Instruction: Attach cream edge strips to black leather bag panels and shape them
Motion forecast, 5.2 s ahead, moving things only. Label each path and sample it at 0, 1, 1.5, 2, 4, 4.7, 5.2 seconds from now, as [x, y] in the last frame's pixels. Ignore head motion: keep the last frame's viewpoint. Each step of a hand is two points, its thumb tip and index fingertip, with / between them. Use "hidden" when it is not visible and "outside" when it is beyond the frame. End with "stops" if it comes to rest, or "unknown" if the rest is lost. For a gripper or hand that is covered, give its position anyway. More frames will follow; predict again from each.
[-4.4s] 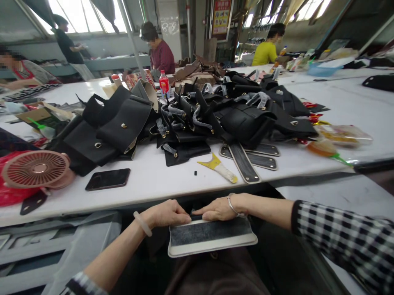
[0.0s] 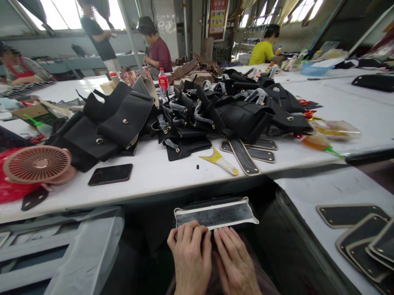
black leather bag with cream-edged bottom: [215, 216] [214, 220] [213, 216] [207, 220] [227, 213] stops
yellow notched scraper tool: [220, 161] [220, 161] [220, 161] [220, 161] [261, 228] [268, 244] [266, 243]
right hand: [224, 254]/[216, 236] [195, 259]/[185, 243] [194, 249]/[184, 240] [219, 210]/[212, 201] [250, 216]/[247, 218] [264, 234]/[269, 245] [261, 233]/[268, 250]

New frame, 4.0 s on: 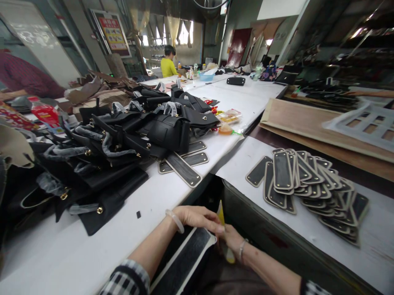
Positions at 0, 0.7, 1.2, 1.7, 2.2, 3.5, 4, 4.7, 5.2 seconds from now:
black leather bag with cream-edged bottom: [185, 262] [186, 260] [186, 260] [186, 257] [186, 258] [182, 269] [184, 273] [188, 261] [191, 261]
yellow notched scraper tool: [224, 233] [232, 255] [230, 255] [225, 257] [221, 260] [221, 231] [230, 229] [207, 212] [211, 216]
left hand: [225, 235]/[222, 235] [214, 249]/[222, 220] [213, 245]/[221, 217] [209, 240]/[221, 212] [209, 233]/[221, 210] [197, 222]/[206, 222] [197, 225]/[203, 236] [194, 225]/[192, 205] [197, 223]/[202, 227]
right hand: [212, 228]/[211, 231] [226, 246]/[233, 255] [223, 248]/[234, 262] [215, 245]/[224, 267] [212, 246]/[214, 265] [212, 230]/[206, 227] [224, 220]/[227, 242] [193, 205]/[204, 205] [194, 211]/[205, 209]

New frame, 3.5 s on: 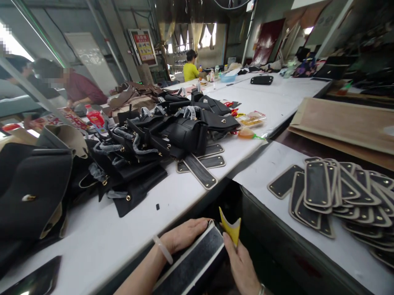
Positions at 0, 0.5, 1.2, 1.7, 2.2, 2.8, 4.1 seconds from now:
black leather bag with cream-edged bottom: [193, 262] [196, 265] [199, 258] [201, 258] [190, 271] [190, 270] [187, 272]
yellow notched scraper tool: [233, 236] [244, 235] [220, 215] [225, 219] [226, 229] [208, 227] [148, 272]
left hand: [210, 222]/[218, 224] [210, 224]/[214, 236] [207, 224]/[206, 205] [209, 222]/[214, 227] [195, 228]/[200, 218] outside/[151, 278] outside
right hand: [225, 232]/[219, 230] [238, 225]/[240, 248] [207, 205]/[218, 207] [207, 211]/[219, 211] [210, 218]/[223, 219] [191, 217]/[205, 218] outside/[142, 269]

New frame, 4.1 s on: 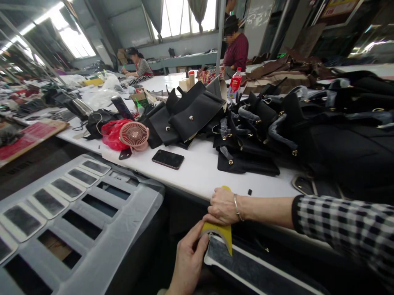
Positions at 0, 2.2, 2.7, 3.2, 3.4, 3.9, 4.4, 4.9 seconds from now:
black leather bag with cream-edged bottom: [259, 273] hidden hidden [263, 271] [264, 272] [266, 273] [272, 276] [272, 281]
yellow notched scraper tool: [223, 223] [206, 291] [207, 278] [208, 275] [211, 278] [217, 277] [233, 285] [251, 294]
right hand: [204, 218]/[217, 215] [202, 265]/[188, 274] [204, 259]/[189, 263] [206, 255]/[188, 271] [207, 256]/[190, 283] [211, 256]/[190, 278] unknown

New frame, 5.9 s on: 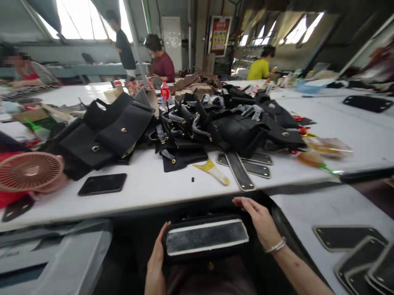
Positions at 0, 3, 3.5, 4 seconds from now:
black studded base panel: [387, 266] outside [330, 268] [218, 251]
right hand: [242, 198]/[234, 200] outside unknown

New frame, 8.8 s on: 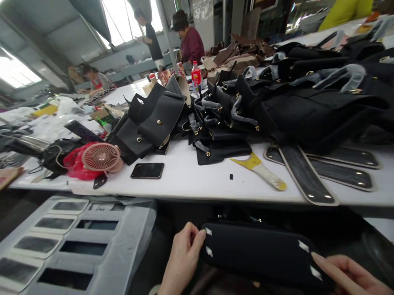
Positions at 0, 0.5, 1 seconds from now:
black studded base panel: [259, 255] [250, 251] [251, 251]

